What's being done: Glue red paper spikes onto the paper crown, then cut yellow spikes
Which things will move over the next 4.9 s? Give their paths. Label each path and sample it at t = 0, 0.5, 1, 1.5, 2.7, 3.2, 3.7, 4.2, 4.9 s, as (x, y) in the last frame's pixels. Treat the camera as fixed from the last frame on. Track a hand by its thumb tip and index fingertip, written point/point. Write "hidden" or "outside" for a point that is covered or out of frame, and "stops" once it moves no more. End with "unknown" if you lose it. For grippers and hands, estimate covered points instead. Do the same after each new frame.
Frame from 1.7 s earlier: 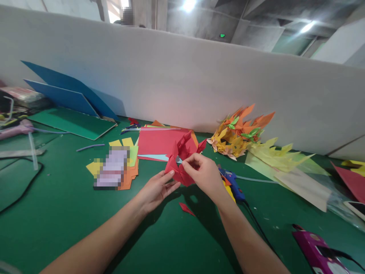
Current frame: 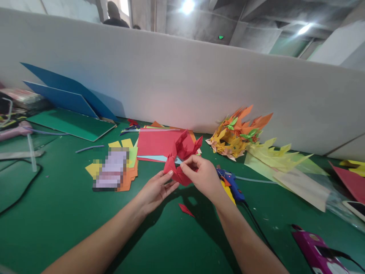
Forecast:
blue hot glue gun: (230, 182) (230, 182) (230, 182) hidden (240, 166) (240, 165) (236, 166) (226, 175) (219, 175)
folded red paper spike: hidden hidden hidden hidden (199, 183) (199, 183) (192, 182) (181, 166) (180, 170)
left hand: (174, 173)/(170, 172) (173, 173)/(170, 172) (171, 173)/(170, 172) (168, 168)/(167, 167) (173, 175)/(173, 174) (191, 195)/(207, 186) (199, 186)/(202, 185) (179, 166)/(175, 156) (178, 163)/(176, 155)
right hand: (182, 165)/(183, 170) (182, 166)/(182, 170) (179, 168)/(178, 171) (197, 168)/(195, 161) (234, 177)/(233, 173) (235, 176)/(237, 177) (230, 174)/(232, 183) (218, 183)/(219, 190) (211, 183)/(218, 190)

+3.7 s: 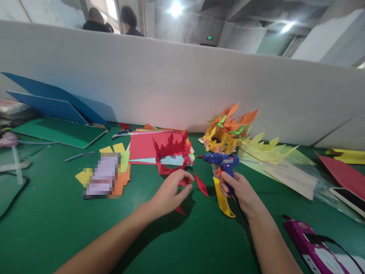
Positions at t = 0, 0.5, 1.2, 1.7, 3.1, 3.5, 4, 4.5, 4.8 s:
blue hot glue gun: (224, 164) (214, 173) (208, 174) (207, 174) (222, 172) (219, 176) stops
folded red paper spike: (184, 183) (171, 168) (171, 172) (169, 170) (162, 166) (162, 166) (164, 171) (164, 179) (163, 179)
left hand: (191, 186)/(194, 185) (170, 168)/(166, 158) (168, 165)/(168, 157) (167, 162)/(165, 155) (160, 159)/(158, 148) (160, 160)/(157, 151) (166, 164)/(161, 162) (154, 171)/(152, 177) (158, 174)/(154, 171)
right hand: (219, 172)/(223, 180) (208, 182)/(211, 188) (202, 182)/(210, 189) (201, 183)/(210, 190) (218, 173)/(226, 182) (220, 170)/(228, 177) (165, 161)/(164, 162) (163, 169)/(162, 173) (161, 169)/(160, 174)

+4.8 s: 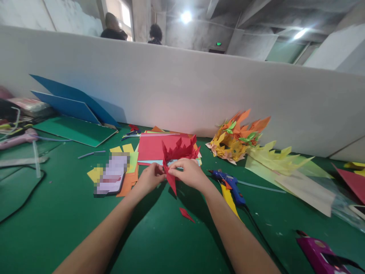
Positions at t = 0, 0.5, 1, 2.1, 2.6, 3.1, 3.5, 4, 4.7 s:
folded red paper spike: (172, 181) (183, 161) (187, 154) (179, 160) (179, 160) (182, 157) stops
left hand: (166, 176)/(162, 173) (173, 167)/(170, 166) (178, 169)/(172, 167) (178, 167)/(174, 165) (176, 167)/(175, 165) (177, 167)/(174, 166) (177, 167)/(174, 166) (177, 168)/(173, 167) (176, 170)/(173, 167)
right hand: (170, 171)/(169, 176) (187, 150)/(187, 154) (191, 148)/(193, 152) (183, 154)/(186, 160) (182, 154)/(186, 159) (177, 166)/(181, 159) (178, 166)/(180, 154) stops

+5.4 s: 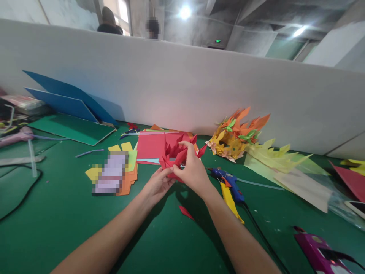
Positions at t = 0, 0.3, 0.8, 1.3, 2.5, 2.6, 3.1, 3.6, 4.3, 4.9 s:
blue hot glue gun: (229, 182) (229, 182) (229, 182) (225, 179) (223, 170) (224, 169) (222, 172) (228, 169) (217, 177) (216, 176)
small folded red paper spike: (185, 212) (185, 212) (185, 212) (185, 212) hidden hidden (179, 173) stops
left hand: (174, 168)/(172, 166) (175, 168)/(173, 165) (174, 168)/(168, 165) (163, 162)/(155, 158) (186, 207)/(189, 213) (186, 200)/(190, 205) (179, 167)/(176, 167) (186, 178)/(187, 166) (181, 170)/(175, 170) (182, 169)/(176, 171)
right hand: (177, 166)/(178, 145) (177, 166)/(179, 144) (176, 163)/(183, 138) (226, 174)/(234, 183) (221, 183)/(225, 185) (220, 183)/(225, 185) (217, 180)/(218, 188) (222, 176)/(220, 182) (211, 184)/(214, 191) (211, 183)/(217, 193)

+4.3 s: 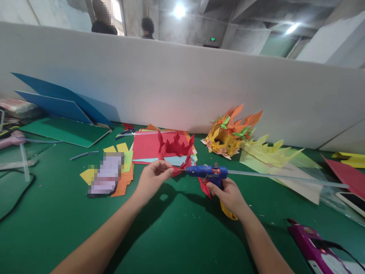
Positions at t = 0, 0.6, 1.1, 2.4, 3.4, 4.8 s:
blue hot glue gun: (211, 174) (210, 174) (211, 174) (227, 169) (224, 177) (224, 177)
left hand: (176, 169)/(170, 170) (176, 168)/(171, 170) (174, 167)/(171, 170) (172, 165)/(168, 165) (171, 169)/(164, 164) (165, 165)/(165, 167)
right hand: (206, 182)/(209, 188) (206, 181)/(212, 190) (208, 181)/(215, 191) (225, 170)/(231, 180) (174, 168)/(169, 170) (179, 162)/(177, 165)

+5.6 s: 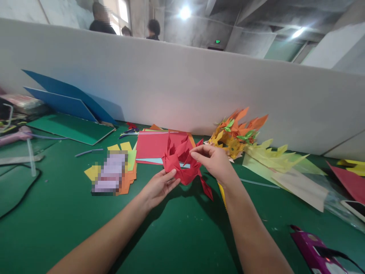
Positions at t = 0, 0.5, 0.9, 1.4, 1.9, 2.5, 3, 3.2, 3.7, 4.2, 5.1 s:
small folded red paper spike: (187, 157) (182, 164) (180, 166) (180, 166) (181, 165) (184, 157) (184, 157) (184, 157) (184, 156) hidden hidden
left hand: (178, 170)/(176, 169) (177, 171)/(174, 170) (178, 170)/(175, 170) (178, 170)/(175, 170) (178, 169)/(175, 169) (179, 169)/(176, 169) (180, 169)/(176, 168) (180, 169)/(176, 167) (180, 169)/(176, 167) (173, 167)/(170, 166) (164, 163)/(159, 159)
right hand: (191, 153)/(190, 154) (188, 160)/(184, 162) (186, 162)/(183, 163) (186, 163)/(184, 165) (182, 169)/(181, 163) (184, 171)/(181, 159) (183, 170)/(182, 161) (183, 170)/(182, 161) (184, 170)/(182, 161) (203, 160)/(204, 153) (231, 186)/(228, 188)

